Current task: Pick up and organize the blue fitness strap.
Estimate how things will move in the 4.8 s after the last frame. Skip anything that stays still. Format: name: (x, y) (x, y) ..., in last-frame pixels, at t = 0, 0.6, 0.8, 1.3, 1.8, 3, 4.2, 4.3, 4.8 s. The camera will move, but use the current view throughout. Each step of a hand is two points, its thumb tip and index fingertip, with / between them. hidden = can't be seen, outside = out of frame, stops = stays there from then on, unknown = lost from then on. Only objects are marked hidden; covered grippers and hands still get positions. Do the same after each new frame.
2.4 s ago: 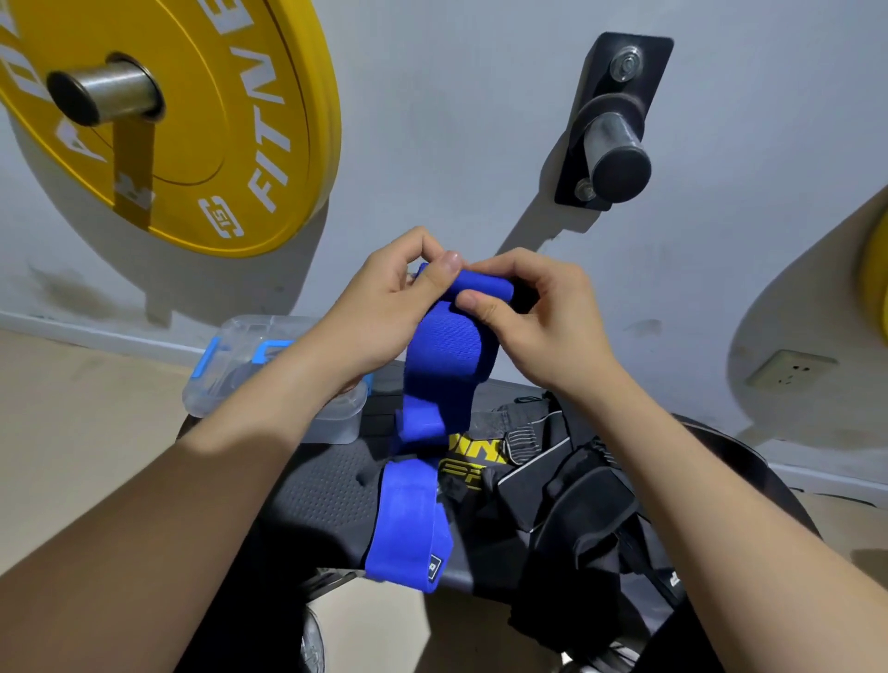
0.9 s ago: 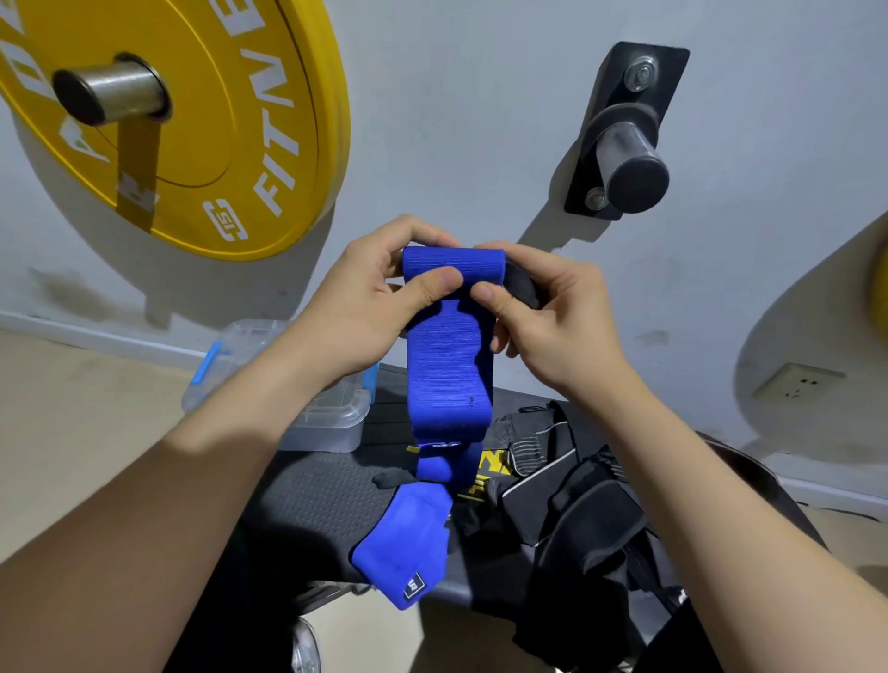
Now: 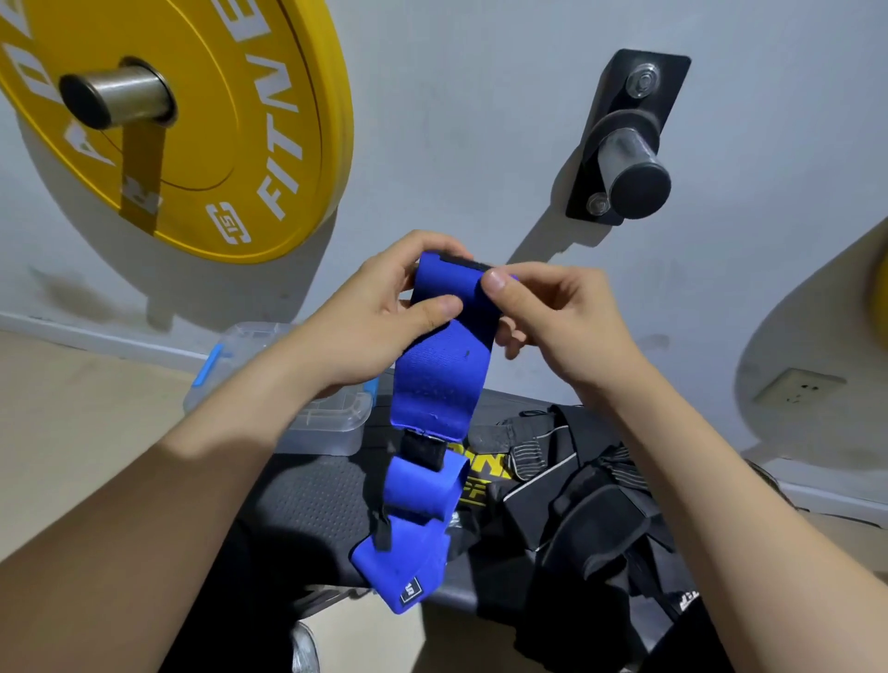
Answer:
blue wrist wrap strap: (447, 340) (448, 336) (452, 342) (451, 325) (461, 327) (443, 338) (397, 303) (398, 302) (404, 303)
blue wrist wrap strap: (411, 537) (411, 537) (411, 537) (411, 537) (411, 537) (414, 545) (408, 465) stops
left hand: (454, 307)/(464, 268) (455, 281)/(462, 273) (451, 293)/(465, 284) (455, 291)/(456, 243) (465, 318)/(466, 288) (443, 362)/(436, 318) (411, 329)/(412, 322) (412, 329)/(410, 322) (418, 325)/(411, 322)
right hand: (489, 281)/(479, 293) (494, 302)/(478, 266) (501, 311)/(470, 277) (481, 292)/(469, 277) (503, 282)/(484, 321) (427, 539)/(478, 477) (444, 383)/(459, 330) (439, 374)/(467, 317) (430, 353)/(469, 314)

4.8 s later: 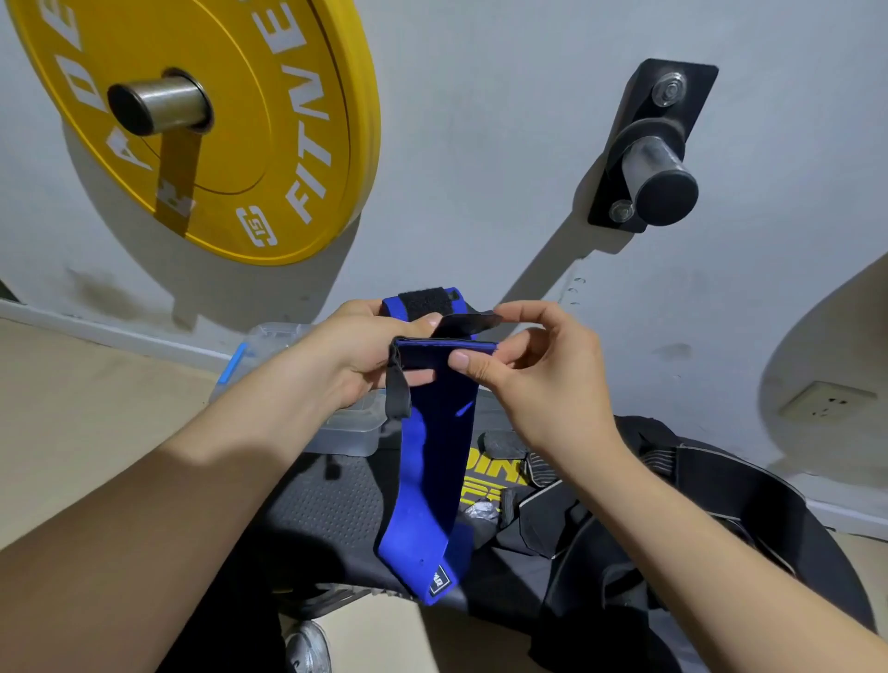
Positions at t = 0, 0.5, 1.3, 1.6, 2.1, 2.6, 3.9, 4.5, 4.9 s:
blue wrist wrap strap: (427, 305) (415, 264) (461, 279) (455, 272) (443, 256) (473, 297) hidden hidden hidden
blue wrist wrap strap: (434, 458) (445, 456) (459, 454) (466, 450) (471, 439) (449, 434) (453, 390) (462, 379) (477, 369)
left hand: (441, 328)/(434, 324) (422, 289)/(395, 250) (463, 310)/(446, 263) (458, 302)/(442, 252) (448, 286)/(431, 236) (470, 330)/(474, 277) (465, 316)/(472, 280) (482, 318)/(482, 281) (483, 294)/(486, 281)
right hand: (454, 354)/(493, 317) (469, 354)/(470, 354) (470, 324)/(444, 368) (459, 356)/(442, 365) (448, 299)/(478, 359) (477, 316)/(480, 286) (477, 326)/(482, 298) (489, 323)/(489, 302) (518, 274)/(495, 331)

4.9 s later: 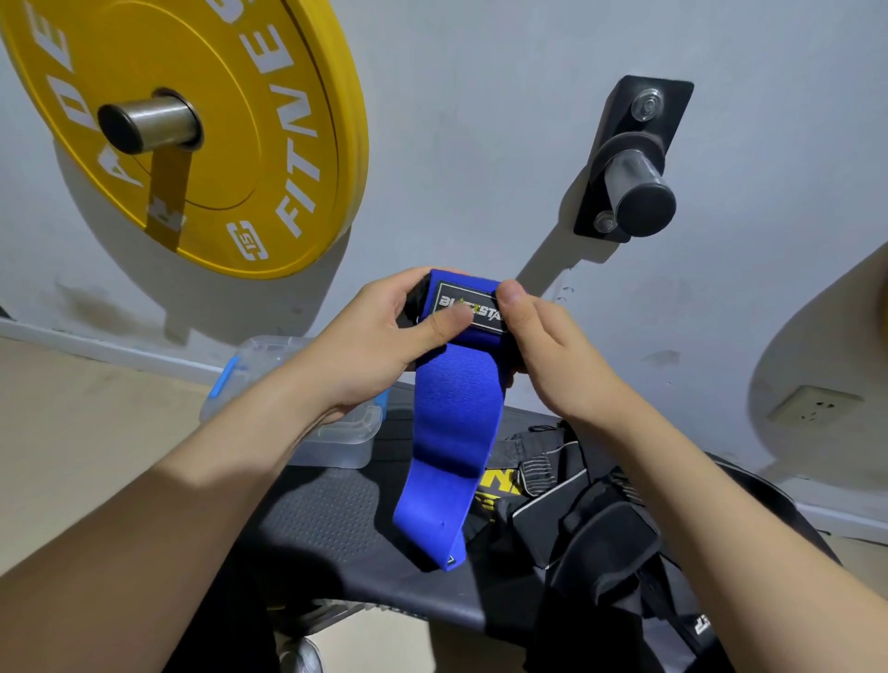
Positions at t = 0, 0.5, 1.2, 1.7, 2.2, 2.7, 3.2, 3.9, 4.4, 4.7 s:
blue wrist wrap strap: (458, 382) (446, 378) (468, 397) (469, 369) (477, 360) (471, 353) (476, 365) (490, 360) (491, 339) (488, 329)
left hand: (467, 306)/(472, 293) (471, 307)/(455, 306) (471, 316)/(456, 294) (456, 306)/(461, 272) (479, 304)/(496, 314) (451, 350)/(478, 294) (458, 349)/(461, 311) (470, 329)/(493, 354) (515, 404)/(471, 301) (507, 360)/(477, 286)
right hand: (502, 286)/(482, 342) (466, 327)/(466, 293) (483, 304)/(442, 338) (491, 299)/(463, 319) (501, 296)/(472, 307) (474, 348)/(475, 332) (501, 368)/(483, 363) (520, 298)/(524, 335) (542, 296)/(538, 319) (512, 309)/(496, 305)

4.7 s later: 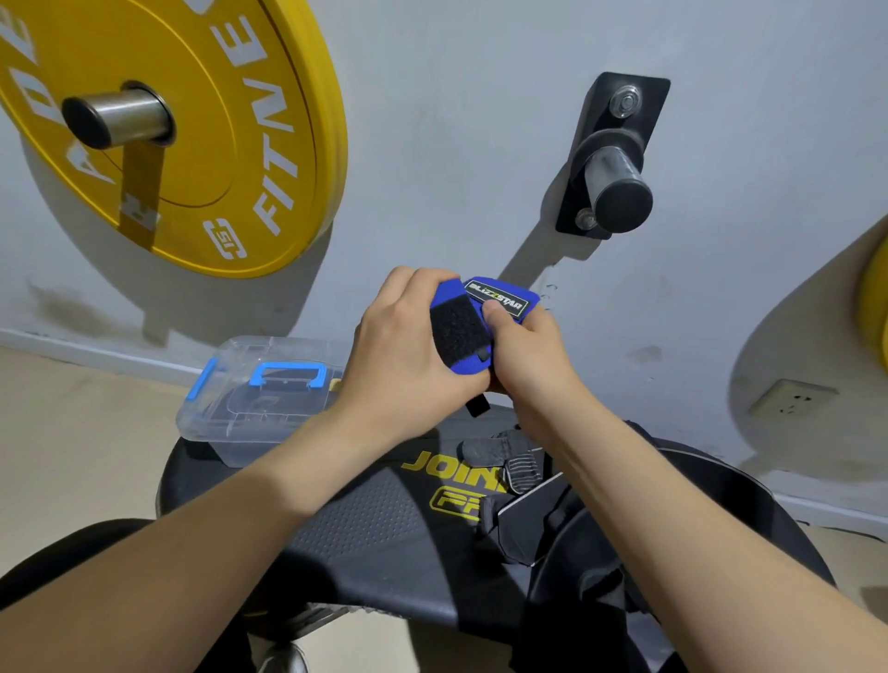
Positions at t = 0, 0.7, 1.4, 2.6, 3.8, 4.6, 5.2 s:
blue wrist wrap strap: (469, 326) (476, 304) (471, 308) (480, 362) (459, 323) (453, 315) (481, 308)
left hand: (487, 358)/(456, 283) (507, 359)/(451, 297) (460, 305)/(481, 305) (485, 354)/(499, 367) (477, 332)/(462, 311) (462, 311)/(464, 289) (483, 301)/(470, 307)
right hand: (493, 306)/(478, 303) (496, 299)/(483, 297) (502, 287)/(488, 271) (509, 297)/(495, 299) (482, 286)/(482, 304) (470, 294)/(455, 302) (505, 283)/(508, 288)

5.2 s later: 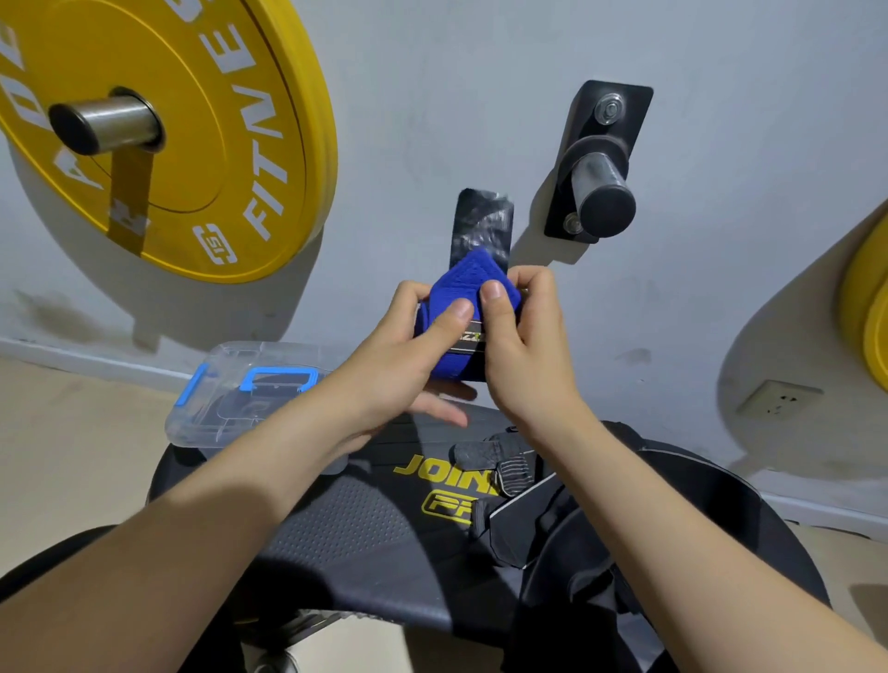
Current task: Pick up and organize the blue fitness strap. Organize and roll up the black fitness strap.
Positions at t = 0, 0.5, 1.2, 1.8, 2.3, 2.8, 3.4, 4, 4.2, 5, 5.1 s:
blue wrist wrap strap: (469, 312) (445, 330) (451, 351) (433, 379) (364, 462) (359, 438) (341, 436) (339, 433) (347, 429) stops
clear plastic box with blue handle: (261, 402) (261, 402) (261, 402) (261, 402) (261, 402) (269, 397) (246, 386) (260, 400) (253, 401) (238, 395) (238, 395)
left hand: (470, 305)/(458, 311) (474, 349)/(433, 304) (484, 386)/(450, 306) (417, 336)/(426, 365) (342, 391)/(338, 399) (261, 426)/(219, 404) (241, 423)/(243, 404) (283, 426)/(279, 407) (322, 415)/(318, 388) (610, 582)/(580, 515) (601, 582)/(593, 506)
right hand: (492, 288)/(496, 292) (469, 298)/(457, 321) (457, 317)/(469, 333) (421, 357)/(438, 349) (377, 497)/(351, 433) (376, 466)/(385, 422) (339, 426)/(360, 404) (352, 416)/(355, 424) (366, 459)/(377, 445) (688, 522)/(672, 455) (672, 531)/(662, 445)

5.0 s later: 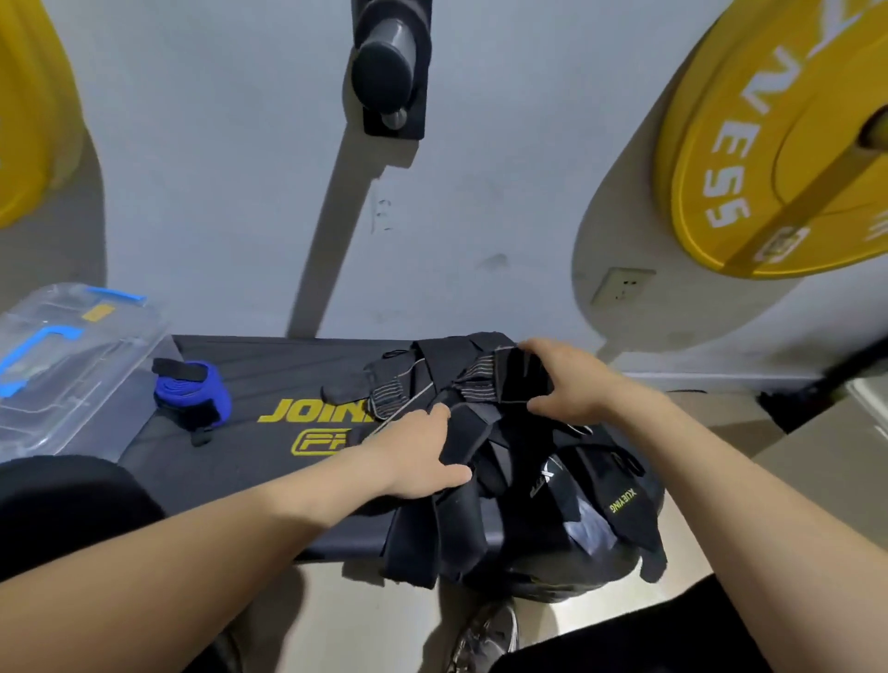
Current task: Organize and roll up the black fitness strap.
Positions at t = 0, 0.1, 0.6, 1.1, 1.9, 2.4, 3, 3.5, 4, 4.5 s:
black strap with grey trim: (511, 375) (511, 375) (470, 326) (361, 360) (273, 500) (239, 462) (216, 443) (228, 416) (219, 464) (240, 429)
black strap with grey trim: (400, 395) (400, 395) (400, 395) (400, 395) (400, 395) (400, 395) (400, 395) (400, 395) (400, 395) (381, 411)
left hand: (467, 473)/(444, 421) (462, 474)/(456, 409) (451, 383)/(453, 375) (283, 277)/(302, 283) (218, 389)/(237, 355) (299, 425)/(262, 414) (255, 400)/(246, 386) (235, 444)/(209, 430) (289, 404)/(284, 400) (331, 417)/(341, 418)
right hand: (535, 405)/(524, 348) (524, 416)/(515, 341) (482, 318)/(469, 306) (444, 424)/(453, 422) (336, 471)/(331, 457) (276, 369)/(293, 403) (275, 420)/(252, 414) (346, 331)/(334, 336) (346, 381)/(326, 380) (392, 384)/(379, 371)

